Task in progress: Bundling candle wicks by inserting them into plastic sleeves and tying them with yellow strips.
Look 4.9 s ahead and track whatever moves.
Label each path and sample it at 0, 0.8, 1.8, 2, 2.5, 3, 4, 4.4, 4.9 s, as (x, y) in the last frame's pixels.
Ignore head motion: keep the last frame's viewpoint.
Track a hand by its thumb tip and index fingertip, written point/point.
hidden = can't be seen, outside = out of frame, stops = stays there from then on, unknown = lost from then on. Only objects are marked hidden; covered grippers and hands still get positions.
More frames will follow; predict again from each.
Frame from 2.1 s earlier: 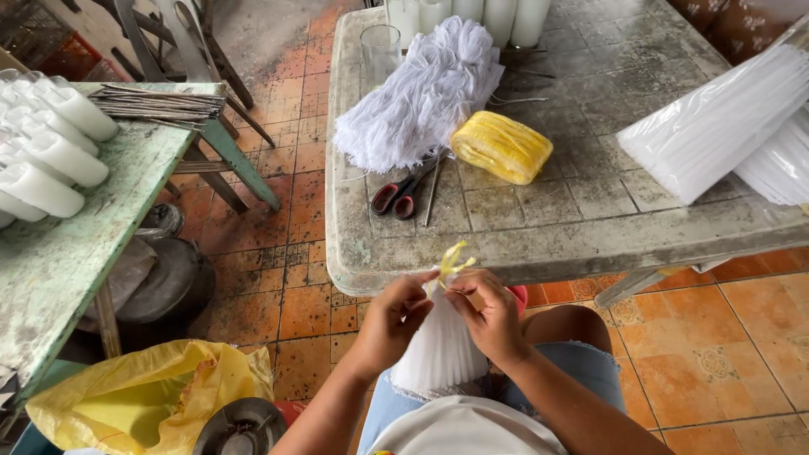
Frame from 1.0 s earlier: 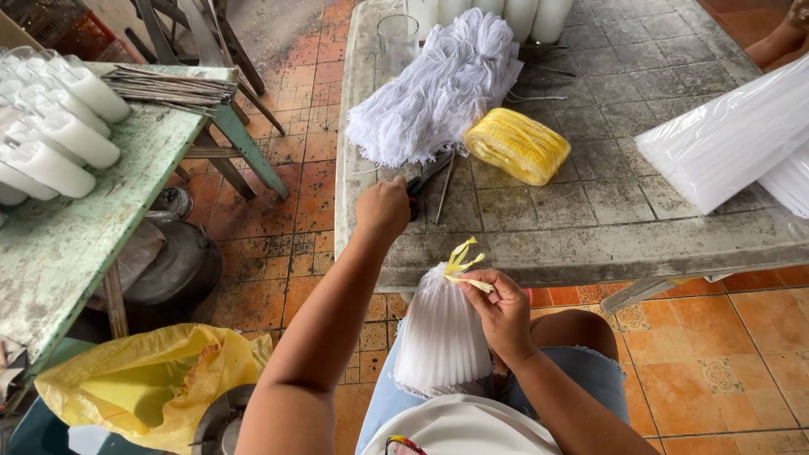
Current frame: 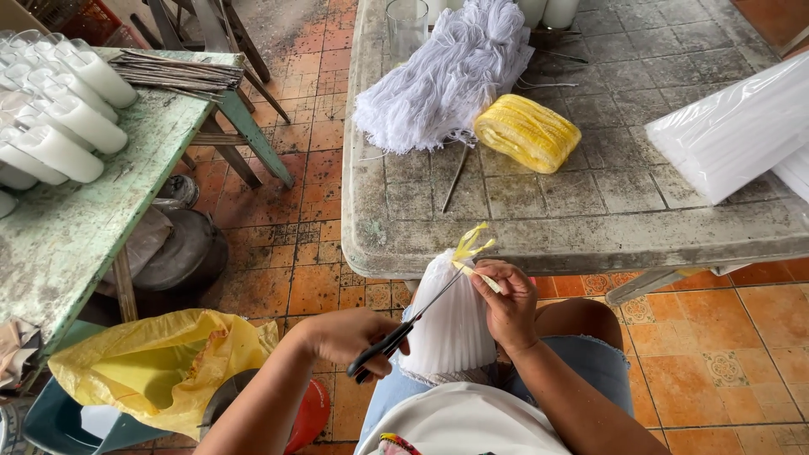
black and red scissors: (402, 331) (428, 305) (386, 206) stops
white bundle in plastic sleeve: (447, 318) (457, 320) (454, 321) (455, 322) (580, 174) (695, 41) (678, 3) stops
short pale yellow strip: (484, 279) (487, 289) hidden hidden (716, 206) (691, 177) (565, 142) hidden hidden
left hand: (387, 369)/(405, 355) (420, 329)/(437, 323) (388, 246)/(375, 251) (424, 366)/(411, 314) (547, 202)/(536, 185) (695, 32)/(666, 54) (555, 120)/(556, 124) outside outside
right hand: (476, 277)/(481, 276) (469, 279)/(475, 278) (492, 298)/(491, 300) (491, 298)/(490, 298) (682, 197)/(695, 200) (680, 174)/(680, 171) (554, 153)/(547, 148) (581, 104)/(594, 90) (563, 117)/(589, 93)

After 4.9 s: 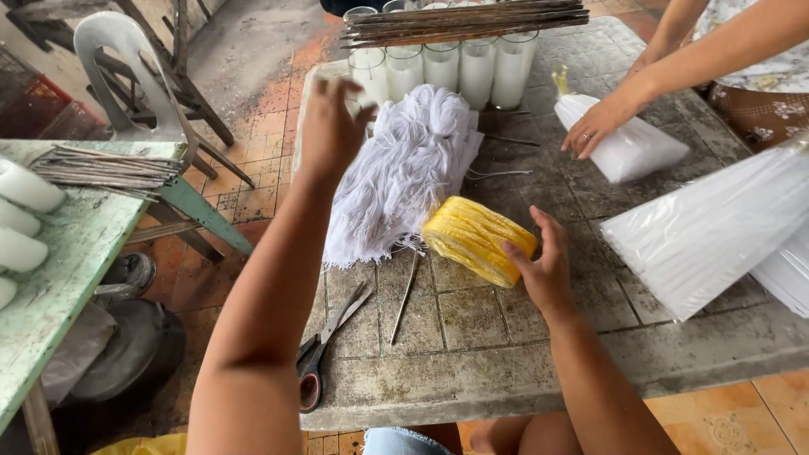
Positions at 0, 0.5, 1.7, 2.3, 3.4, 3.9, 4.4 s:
black and red scissors: (321, 341) (321, 341) (321, 341) (321, 341) (416, 363) (532, 264) (549, 246)
roll of yellow plastic strip: (479, 241) (495, 241) (494, 203) (486, 206) stops
long yellow plastic strip: hidden hidden (488, 302) (573, 303) (531, 251) (608, 278) (625, 283)
left hand: (373, 109)/(361, 98) (503, 281)/(526, 238) (501, 223)/(507, 187) (323, 335)/(323, 325) (417, 409)/(427, 378) (527, 287)/(532, 277) (532, 272)/(548, 253)
right hand: (507, 239)/(535, 207) (545, 263)/(555, 232) (508, 332)/(522, 332) (620, 391)/(615, 384) (560, 283)/(560, 280) (647, 325)/(643, 315) (657, 327)/(652, 319)

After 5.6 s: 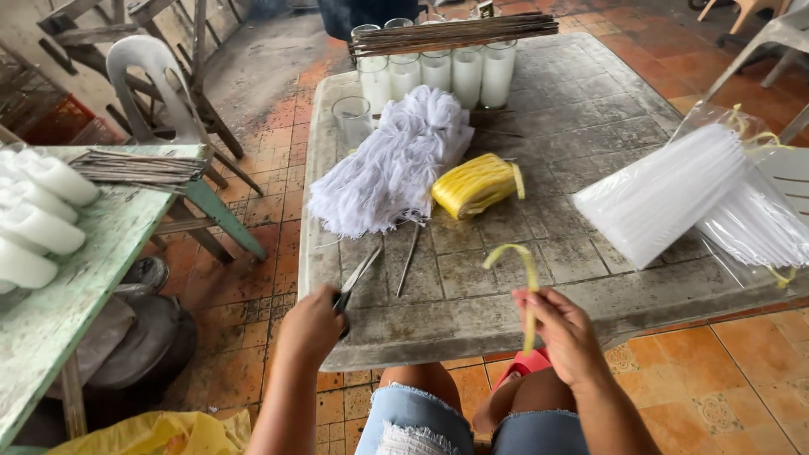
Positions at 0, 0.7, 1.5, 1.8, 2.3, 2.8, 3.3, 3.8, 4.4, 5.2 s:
black and red scissors: (345, 293) (360, 292) (360, 292) (360, 292) (360, 292) (360, 292) (360, 292) (360, 292) (360, 292) (325, 312)
long yellow plastic strip: (527, 272) (485, 293) (499, 296) (494, 312) (492, 309) (497, 296) (506, 314) (540, 289) (507, 272) (391, 254)
left hand: (333, 317)/(340, 303) (485, 312)/(476, 308) (502, 309)/(490, 292) (498, 303)/(488, 296) (492, 296)/(481, 264) (498, 295)/(488, 295) (461, 273)/(471, 277) (487, 301)/(486, 296) (437, 267)/(436, 258) (329, 300)/(326, 280)
right hand: (537, 303)/(521, 295) (493, 307)/(488, 296) (487, 310)/(508, 284) (495, 307)/(500, 297) (485, 312)/(505, 282) (487, 305)/(503, 291) (541, 282)/(535, 277) (555, 274)/(564, 266) (524, 288)/(531, 282) (394, 265)/(390, 262)

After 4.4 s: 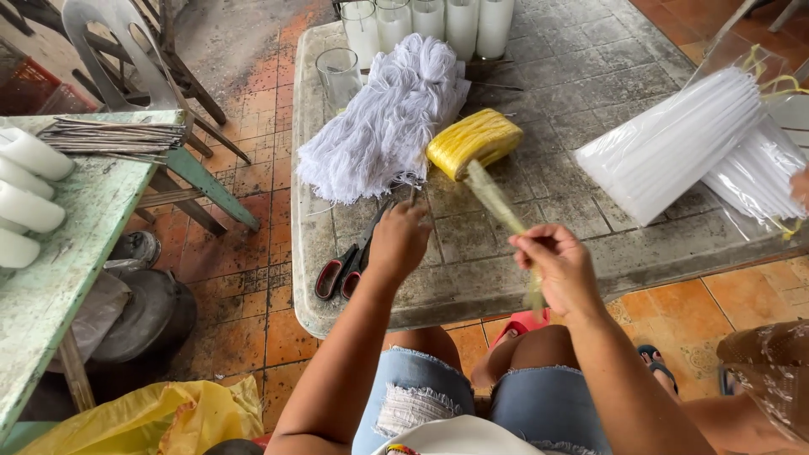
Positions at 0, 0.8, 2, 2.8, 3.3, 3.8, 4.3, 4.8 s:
black and red scissors: (354, 257) (319, 272) (356, 222) stops
white bundle in plastic sleeve: (667, 143) (667, 143) (705, 138) (613, 193) (563, 201) (599, 213) (593, 219) (610, 239)
long yellow plastic strip: (508, 221) (387, 210) (470, 208) stops
left hand: (434, 224)/(433, 215) (325, 261)/(320, 242) (437, 238)/(438, 230) (553, 264)/(524, 171) (493, 169)/(488, 140) (613, 110)/(596, 110) (622, 128)/(612, 126) (616, 115)/(615, 105)
right hand: (523, 241)/(531, 235) (390, 224)/(386, 221) (694, 148)/(692, 157) (560, 268)/(582, 178) (542, 251)/(574, 179) (590, 224)/(588, 161) (591, 87)/(593, 87) (598, 116)/(592, 97)

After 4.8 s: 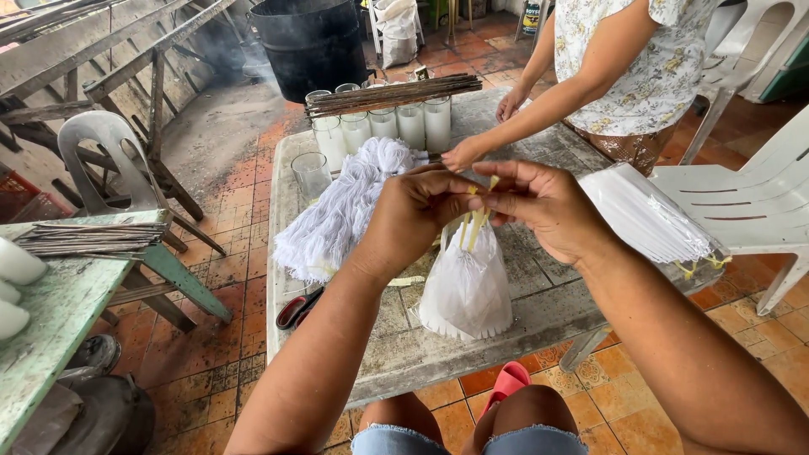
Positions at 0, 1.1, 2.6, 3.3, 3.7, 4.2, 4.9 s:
white bundle in plastic sleeve: (465, 281) (472, 285) (473, 289) (477, 283) (477, 281) (483, 281) (466, 282)
left hand: (484, 199)/(481, 192) (482, 197)/(474, 189) (501, 260)/(486, 253) (498, 253)/(483, 244) (498, 250)/(483, 240) (526, 238)/(510, 226) (444, 250)/(430, 192)
right hand: (482, 199)/(477, 186) (499, 234)/(490, 208) (466, 211)/(508, 239) (482, 220)/(487, 230) (549, 263)/(547, 258) (474, 266)/(491, 247) (461, 254)/(464, 232)

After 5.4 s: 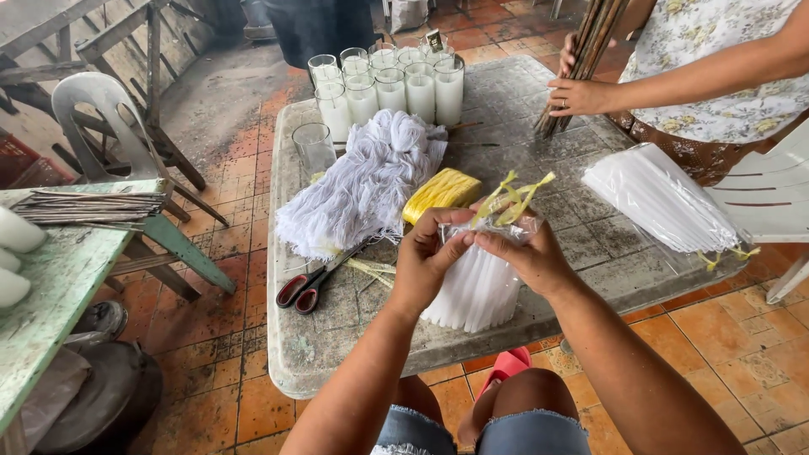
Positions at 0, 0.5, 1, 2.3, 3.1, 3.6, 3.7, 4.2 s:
white bundle in plastic sleeve: (474, 278) (473, 277) (467, 281) (469, 287) (473, 284) (452, 386) (428, 410) (375, 444)
left hand: (475, 240)/(470, 213) (477, 242)/(467, 225) (486, 227)/(483, 215) (503, 261)/(494, 233) (514, 250)/(510, 237) (501, 354)/(482, 325) (478, 376)/(462, 348) (416, 413)/(394, 392)
right hand: (474, 239)/(476, 216) (466, 241)/(464, 207) (460, 255)/(464, 221) (508, 246)/(505, 217) (515, 251)/(521, 188) (457, 364)/(439, 327) (437, 388)/(424, 350) (363, 423)/(371, 406)

